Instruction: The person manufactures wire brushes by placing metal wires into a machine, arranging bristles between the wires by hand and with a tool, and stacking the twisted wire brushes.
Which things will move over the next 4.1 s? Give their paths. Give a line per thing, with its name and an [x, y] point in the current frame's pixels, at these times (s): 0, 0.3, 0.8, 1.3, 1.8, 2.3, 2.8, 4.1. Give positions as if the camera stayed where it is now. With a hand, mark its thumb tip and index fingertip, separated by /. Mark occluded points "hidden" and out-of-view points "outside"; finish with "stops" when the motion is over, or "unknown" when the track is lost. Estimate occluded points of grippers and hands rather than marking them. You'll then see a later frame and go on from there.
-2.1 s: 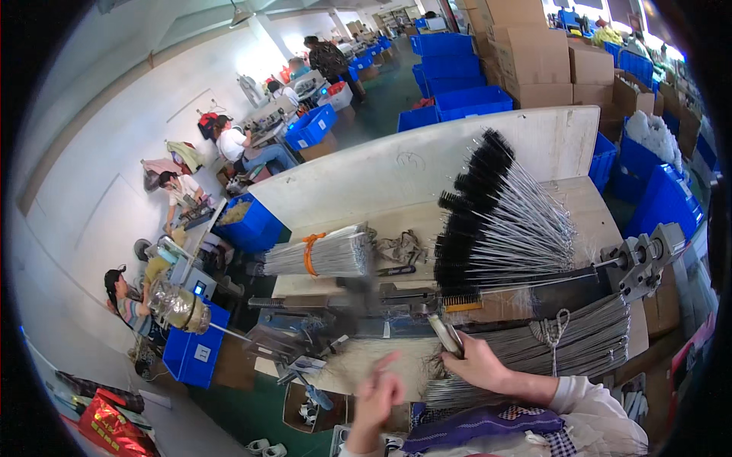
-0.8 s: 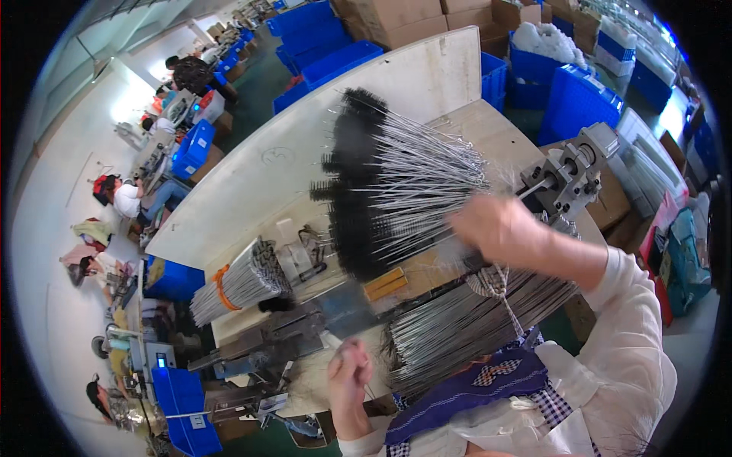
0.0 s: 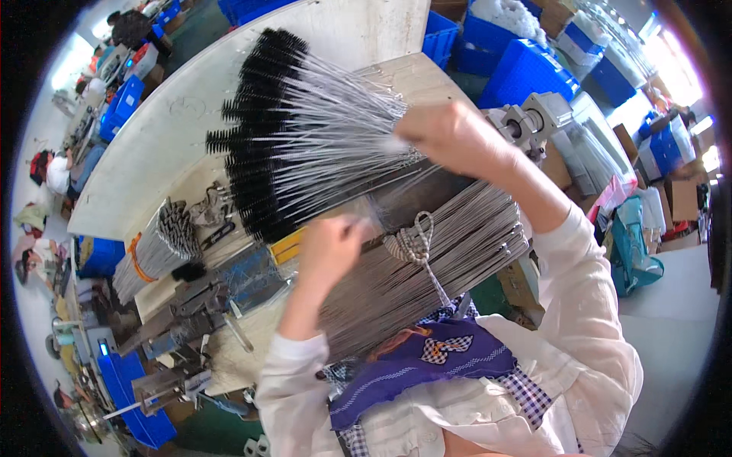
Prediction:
flat gray metal plate tool: [397, 144] [275, 277] [229, 276] [301, 241] [333, 184] [359, 168] [252, 248] hidden
yellow bristle holder: [287, 246] [290, 245] [294, 243] [297, 241] [330, 192] [348, 189] [272, 253] [258, 254]
white-handled clamp lever: [239, 332] [242, 323] [248, 308] [262, 312] stops
U-shaped brush wire: [395, 185] [358, 199] [317, 214] [367, 193] stops
tuft of black bristles: hidden hidden hidden hidden hidden [301, 238] [252, 266] [244, 268]
left hand: [361, 225]/[357, 230] [241, 284]/[236, 277] [249, 312]/[252, 307] [205, 358]/[226, 348] [208, 356]/[219, 355] [302, 232]/[318, 246] [257, 262]/[277, 269] [216, 288]/[263, 253]
right hand: [406, 147]/[401, 139] [288, 259]/[281, 249] [244, 273]/[243, 267] [323, 232]/[310, 224] [345, 191]/[351, 180] [343, 183]/[352, 185] [281, 241]/[264, 234] [278, 247]/[265, 246]

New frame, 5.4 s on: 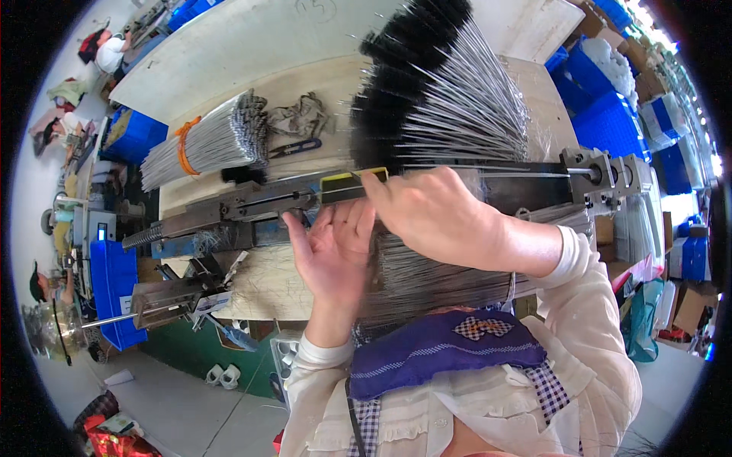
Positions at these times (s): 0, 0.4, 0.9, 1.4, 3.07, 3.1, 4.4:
flat gray metal plate tool: hidden hidden [593, 267] [546, 266] [422, 296] [431, 288] [407, 310]
yellow bristle holder: [352, 184] [370, 186] [410, 193] stops
handful of U-shaped wires: hidden hidden hidden [420, 260] [270, 371] [272, 369] [190, 367]
tuft of black bristles: [348, 192] [374, 189] [406, 187] stops
left hand: [281, 218]/[340, 199] [313, 212]/[342, 193] [429, 298]/[437, 261] [359, 318]/[359, 277] [228, 412]/[218, 410] [229, 411]/[215, 407] [157, 439]/[142, 434]
right hand: [403, 211]/[397, 188] [389, 246]/[388, 227] [580, 275]/[588, 269] [535, 282]/[548, 271] [439, 313]/[433, 304] [452, 303]/[445, 294] [424, 303]/[421, 289]

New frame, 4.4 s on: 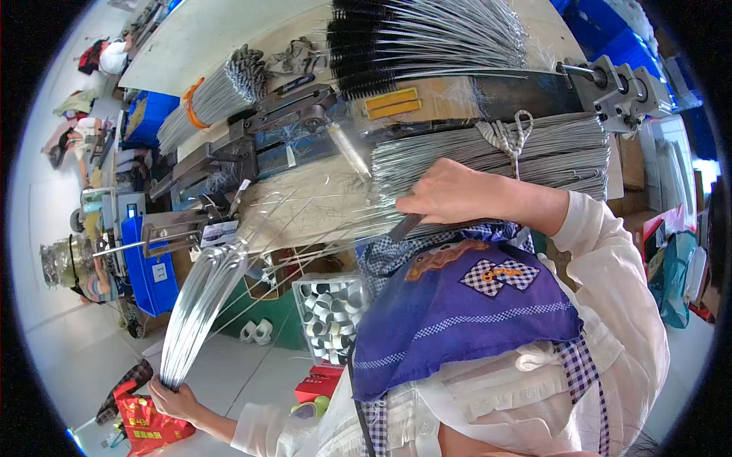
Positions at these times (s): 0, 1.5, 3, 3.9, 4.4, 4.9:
flat gray metal plate tool: [405, 226] [582, 145] [577, 93] [490, 200] [550, 98] hidden
handful of U-shaped wires: [204, 306] [423, 177] [401, 147] stops
U-shaped brush wire: hidden hidden [458, 113] [365, 212] [260, 160] [260, 148]
left hand: [167, 378]/[153, 375] [303, 205]/[299, 189] [385, 199]/[374, 157] [343, 241]/[344, 245] [313, 212]/[329, 224] [300, 209]/[327, 217]
right hand: [423, 219]/[419, 203] [589, 161]/[584, 135] [535, 79]/[531, 74] [512, 204]/[512, 193] [539, 111]/[541, 106] [351, 178]/[356, 168]

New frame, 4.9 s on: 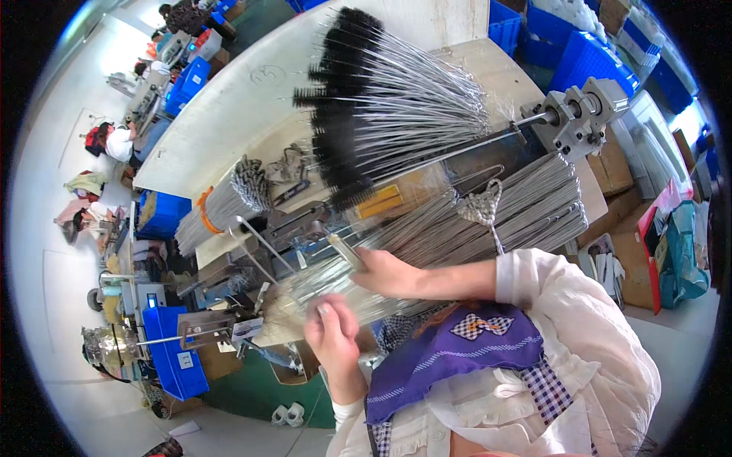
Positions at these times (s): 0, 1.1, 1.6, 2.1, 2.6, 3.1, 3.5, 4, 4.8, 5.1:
flat gray metal plate tool: hidden [440, 172] [468, 115] [496, 53] [406, 155] [334, 197] [295, 221] [303, 222] [414, 213] [403, 154]
yellow bristle holder: [379, 202] [379, 202] [379, 202] [379, 202] hidden hidden hidden hidden [386, 214] [368, 167]
white-handled clamp lever: [348, 254] [297, 253] [313, 267] [304, 263] [304, 263] [304, 263] [296, 267] [311, 262] stops
blue-handled cutter lever: [280, 358] [280, 358] [280, 358] [280, 358] [280, 358] [280, 358] [280, 358] [280, 358] [254, 388] [262, 351]
U-shaped brush wire: [426, 163] [424, 149] [404, 54] hidden hidden hidden hidden hidden hidden hidden
U-shaped brush wire: [271, 258] [330, 218] [345, 239] [506, 152] [512, 110] [485, 130] [404, 163] [398, 166] [413, 168] [413, 168]
tuft of black bristles: [352, 195] [349, 180] [356, 32] hidden hidden hidden hidden hidden hidden hidden
left hand: [312, 305]/[335, 308] [312, 276]/[308, 271] [343, 277]/[346, 281] [468, 186]/[458, 199] [406, 232]/[404, 241] [399, 185]/[394, 184] [297, 263]/[310, 266] [326, 256]/[320, 254] [262, 382]/[233, 388] [278, 341]/[253, 348]
right hand: [351, 271]/[354, 261] [457, 164]/[449, 153] [439, 77]/[434, 73] [483, 63]/[493, 61] [419, 155]/[422, 137] [441, 164]/[441, 154] [318, 215]/[309, 210] [321, 214]/[311, 211] [416, 201]/[408, 196] [399, 159]/[387, 151]

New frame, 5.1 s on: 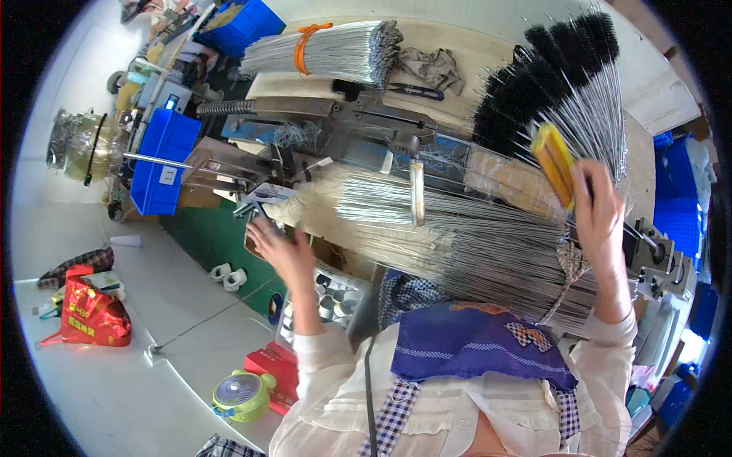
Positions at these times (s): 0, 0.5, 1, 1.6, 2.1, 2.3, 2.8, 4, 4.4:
flat gray metal plate tool: [586, 186] [577, 178] [592, 161] [475, 143] [520, 127] [539, 121] [464, 136] [476, 141] hidden
yellow bristle holder: [555, 165] [562, 172] [572, 167] [465, 146] [501, 157] [475, 147] [467, 147] [473, 147] [474, 141]
blue-handled cutter lever: [269, 226] [274, 233] [280, 239] stops
tuft of black bristles: hidden hidden [581, 210] [475, 157] [491, 153] [478, 150] [472, 149] [479, 151] [473, 143]
left hand: [294, 226]/[261, 218] [293, 169]/[305, 171] [557, 221]/[542, 242] [470, 152]/[476, 172] [469, 144]/[513, 161] [418, 128]/[492, 144] [408, 134]/[478, 148] [413, 133]/[481, 143] [405, 132]/[450, 159]
right hand: [577, 184]/[578, 170] [583, 184]/[586, 182] [583, 172]/[584, 188] [495, 154]/[496, 146] [528, 149]/[514, 144] [547, 155]/[536, 122] [494, 147]/[490, 139] [498, 154]/[497, 144] [508, 184]/[512, 162]

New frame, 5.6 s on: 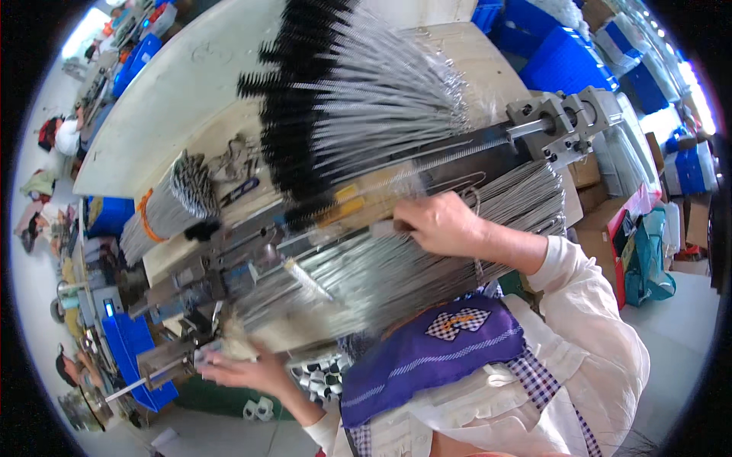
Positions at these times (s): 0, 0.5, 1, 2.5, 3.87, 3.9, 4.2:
flat gray metal plate tool: [388, 228] [542, 183] hidden hidden [262, 241] [260, 243] [324, 237]
white-handled clamp lever: [308, 280] [308, 280] [308, 280] [273, 282] [278, 280] [278, 281] [295, 279]
U-shaped brush wire: [412, 171] [412, 171] [412, 171] [402, 107] hidden hidden hidden
U-shaped brush wire: hidden [440, 228] [524, 267] [294, 182] [376, 177] [373, 178] [359, 186]
tuft of black bristles: [309, 214] [309, 214] [309, 214] [296, 95] hidden hidden hidden
left hand: [244, 346]/[211, 356] [237, 376]/[216, 391] [411, 341]/[404, 312] [301, 289]/[309, 299] [290, 277]/[282, 273] [291, 277]/[281, 274] [238, 321]/[256, 317]
right hand: [414, 227]/[407, 218] [517, 185]/[518, 171] [638, 186]/[620, 162] [458, 107]/[455, 100] [277, 234]/[274, 229] [276, 232]/[273, 227] [362, 233]/[339, 218]

